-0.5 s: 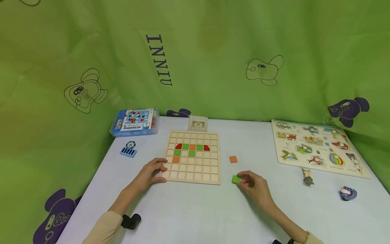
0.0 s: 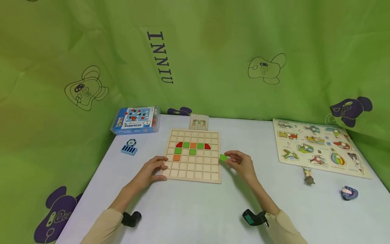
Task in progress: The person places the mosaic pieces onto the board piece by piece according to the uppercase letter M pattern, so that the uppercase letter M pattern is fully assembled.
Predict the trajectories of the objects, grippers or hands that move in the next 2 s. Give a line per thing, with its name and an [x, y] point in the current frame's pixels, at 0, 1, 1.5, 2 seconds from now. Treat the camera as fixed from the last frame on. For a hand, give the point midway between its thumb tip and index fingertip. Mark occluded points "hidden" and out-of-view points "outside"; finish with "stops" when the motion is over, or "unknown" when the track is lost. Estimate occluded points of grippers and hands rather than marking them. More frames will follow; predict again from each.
green square mosaic piece: [223, 158] [207, 152] stops
orange square mosaic piece: [235, 158] [235, 158] [233, 156] [226, 155]
right hand: [226, 159] [212, 151] [236, 157] [227, 156]

